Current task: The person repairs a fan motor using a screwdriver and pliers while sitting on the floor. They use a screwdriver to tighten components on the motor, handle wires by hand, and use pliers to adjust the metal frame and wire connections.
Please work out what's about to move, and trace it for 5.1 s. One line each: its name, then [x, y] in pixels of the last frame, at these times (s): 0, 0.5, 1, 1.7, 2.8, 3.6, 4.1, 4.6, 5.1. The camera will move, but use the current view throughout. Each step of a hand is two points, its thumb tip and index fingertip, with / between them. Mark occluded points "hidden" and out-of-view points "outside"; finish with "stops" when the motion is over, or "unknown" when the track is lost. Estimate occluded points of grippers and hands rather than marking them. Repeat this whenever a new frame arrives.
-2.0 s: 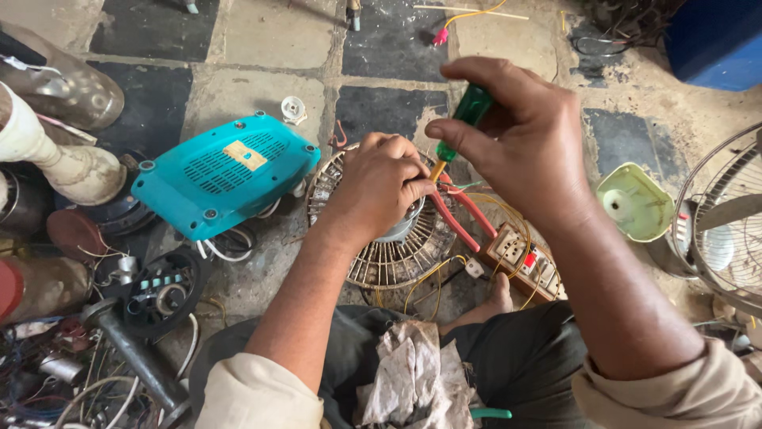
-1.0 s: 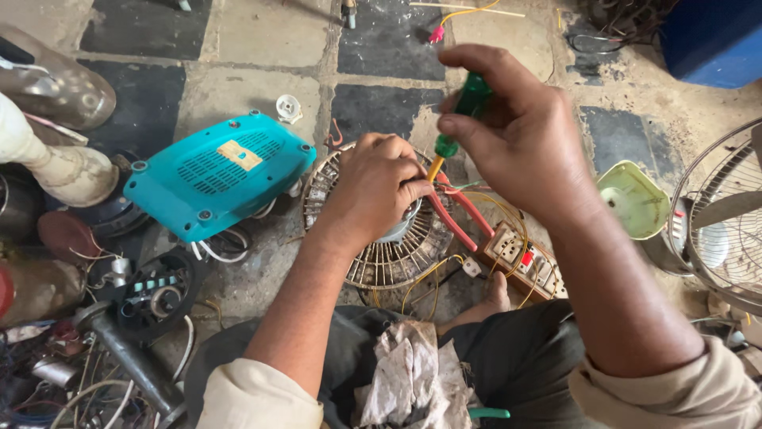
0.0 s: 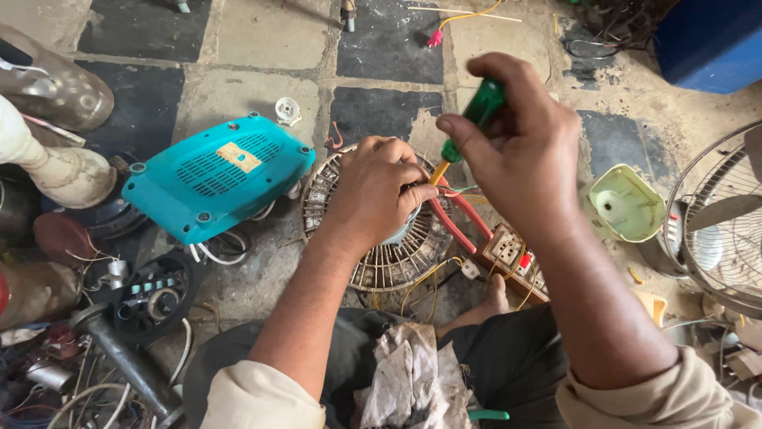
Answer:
green-handled screwdriver: [462, 136] [463, 136] [458, 141] [442, 138] [451, 151] [446, 143] [471, 109] [454, 155] [464, 148]
right hand: [443, 123]/[469, 64] [459, 126]/[472, 69] [500, 67]/[477, 106] [474, 70]/[444, 82] [461, 72]/[441, 94] [462, 75]/[437, 79] [450, 72]/[431, 70] [482, 81]/[455, 87] [470, 91]/[443, 104]

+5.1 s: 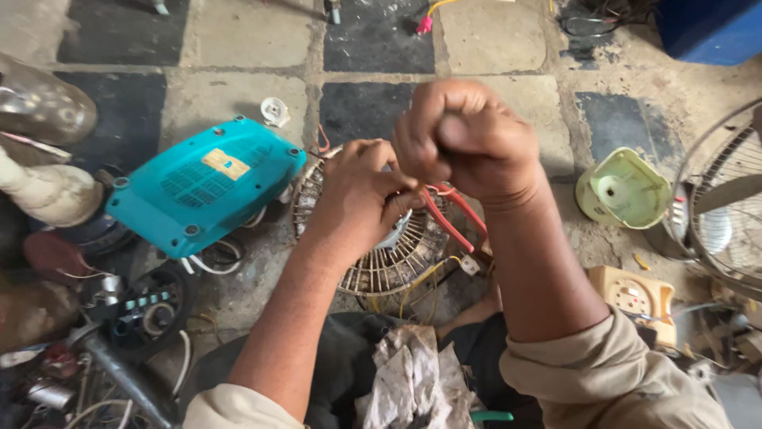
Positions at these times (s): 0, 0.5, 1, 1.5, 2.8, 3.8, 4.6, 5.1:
green-handled screwdriver: [438, 157] [459, 121] [457, 126] [434, 128] [443, 146] [444, 158] [448, 146] [433, 153]
left hand: [425, 205]/[413, 189] [419, 201]/[407, 191] [418, 198]/[407, 190] [424, 192]/[405, 188] [418, 197]/[403, 192] stops
right hand: [440, 96]/[413, 111] [424, 87]/[409, 72] [444, 101]/[438, 81] [472, 69]/[428, 108] [472, 57]/[450, 60] [472, 92]/[438, 119] [451, 95]/[440, 86] [467, 77]/[443, 66]

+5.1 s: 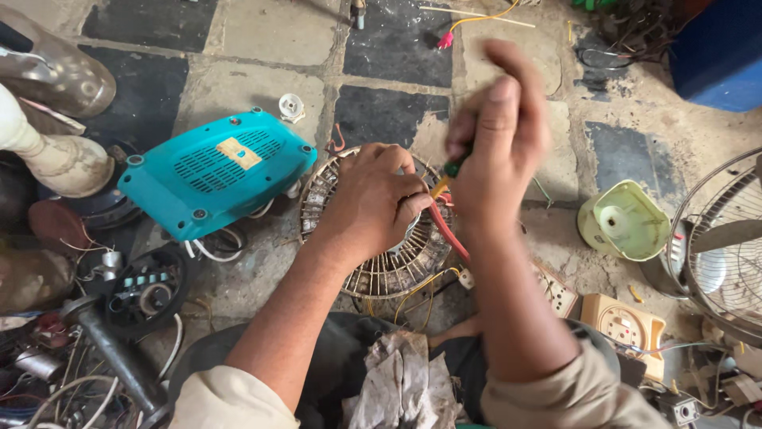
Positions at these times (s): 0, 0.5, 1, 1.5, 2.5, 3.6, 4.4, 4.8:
green-handled screwdriver: [455, 164] [445, 166] [445, 166] [576, 189] [444, 176] [435, 208] [418, 209] [458, 198]
fan motor with metal bracket: [400, 222] [396, 217] [398, 218] [394, 216] [400, 223] [402, 220] [388, 206] [405, 210]
left hand: [428, 203]/[420, 198] [430, 205]/[418, 201] [427, 205]/[418, 201] [410, 155]/[387, 159] [426, 228]/[410, 217] [418, 241]/[415, 203] [410, 226]/[419, 177] [415, 230]/[420, 178]
right hand: [497, 93]/[473, 81] [483, 96]/[472, 81] [494, 102]/[483, 80] [691, 115]/[630, 115] [426, 121]/[433, 102] [447, 158]/[426, 175] [457, 163]/[439, 150] [515, 147]/[494, 132]

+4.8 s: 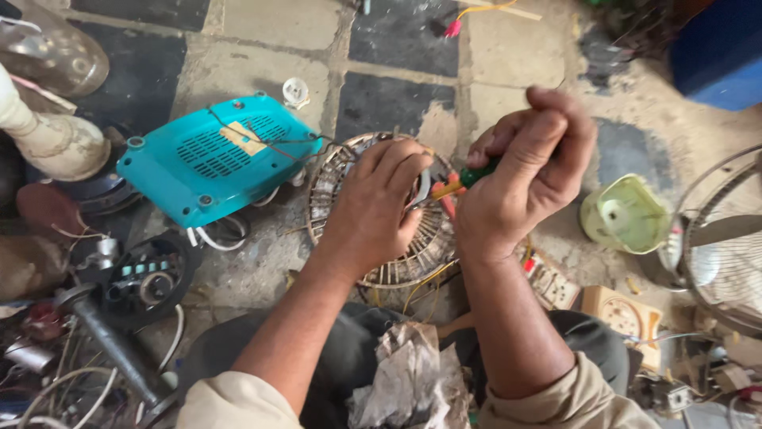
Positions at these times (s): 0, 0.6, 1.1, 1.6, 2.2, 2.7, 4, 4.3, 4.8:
green-handled screwdriver: [474, 175] [485, 203] [521, 187] [503, 189] [506, 192] [502, 197] [498, 185] [496, 187] [478, 198]
fan motor with metal bracket: [411, 191] [413, 188] [417, 186] [419, 185] [426, 188] [424, 186] [428, 188] [424, 184] [419, 186]
left hand: [419, 211]/[428, 157] [442, 206]/[398, 145] [444, 204]/[402, 144] [438, 203]/[404, 145] [450, 214]/[410, 146] [451, 211]/[414, 147] [454, 212]/[415, 149] [450, 215]/[409, 150] [445, 215]/[406, 149]
right hand: [537, 122]/[512, 108] [503, 215]/[491, 192] [545, 209]/[512, 172] [526, 212]/[502, 179] [516, 193]/[537, 183] [517, 210]/[525, 177] [504, 197]/[521, 171] [527, 182]/[550, 158] [517, 189]/[526, 166]

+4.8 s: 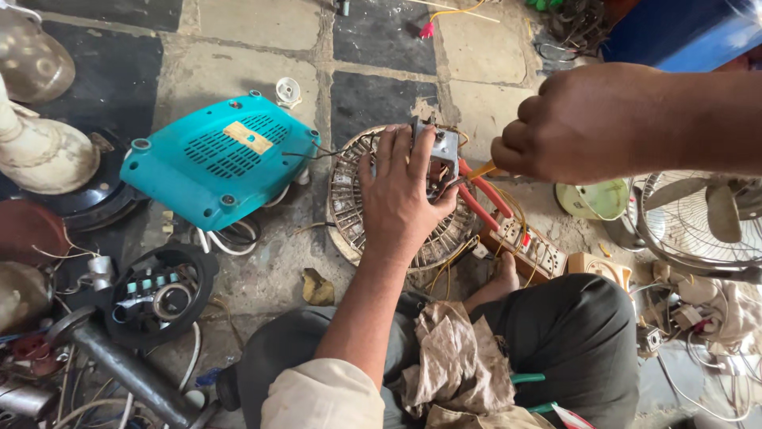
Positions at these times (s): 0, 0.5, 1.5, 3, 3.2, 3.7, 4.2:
green-handled screwdriver: [493, 166] [517, 161] [520, 168] [517, 160] [510, 157] [512, 150] [506, 151]
right hand: [528, 154]/[535, 134] [535, 178]/[534, 156] [537, 183]/[521, 151] [553, 169]/[551, 131] [533, 162]/[549, 127] [527, 160]/[538, 127] [509, 163]/[556, 137]

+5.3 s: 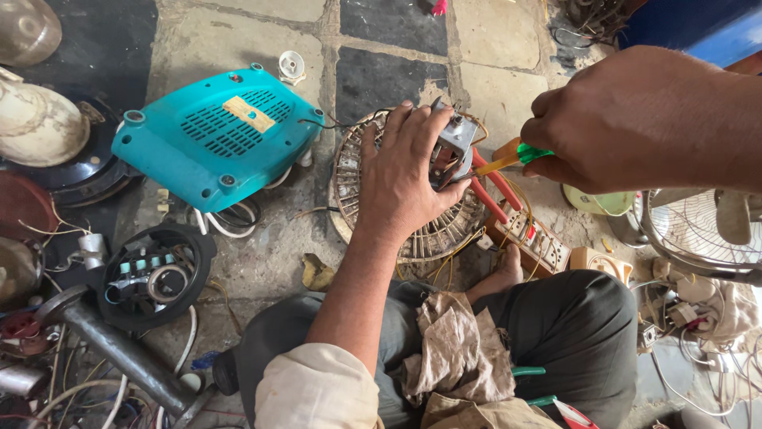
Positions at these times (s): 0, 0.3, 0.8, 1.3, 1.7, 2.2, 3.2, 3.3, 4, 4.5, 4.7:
green-handled screwdriver: [526, 154] [526, 155] [529, 159] [521, 159] [518, 156] [518, 157] [524, 167] [523, 165] [514, 167] [517, 165] [519, 182]
fan motor with metal bracket: [448, 151] [448, 150] [440, 145] [430, 144] [428, 141] [432, 141] [447, 146] [446, 146] [444, 147] [445, 149] [448, 157]
left hand: [466, 184]/[445, 107] [467, 181]/[445, 105] [469, 181]/[399, 110] [452, 190]/[394, 121] [463, 177]/[390, 116] [465, 173]/[392, 116] [476, 178]/[414, 119] [474, 178]/[415, 119] [474, 180]/[413, 123] stops
right hand: [540, 174]/[562, 142] [541, 177]/[563, 143] [549, 176]/[557, 141] [541, 179]/[536, 148] [537, 176]/[542, 147] [550, 172]/[542, 135] [536, 173]/[553, 158] [528, 169]/[539, 151] [549, 178]/[528, 160] [549, 171]/[521, 155] [535, 180]/[520, 177]

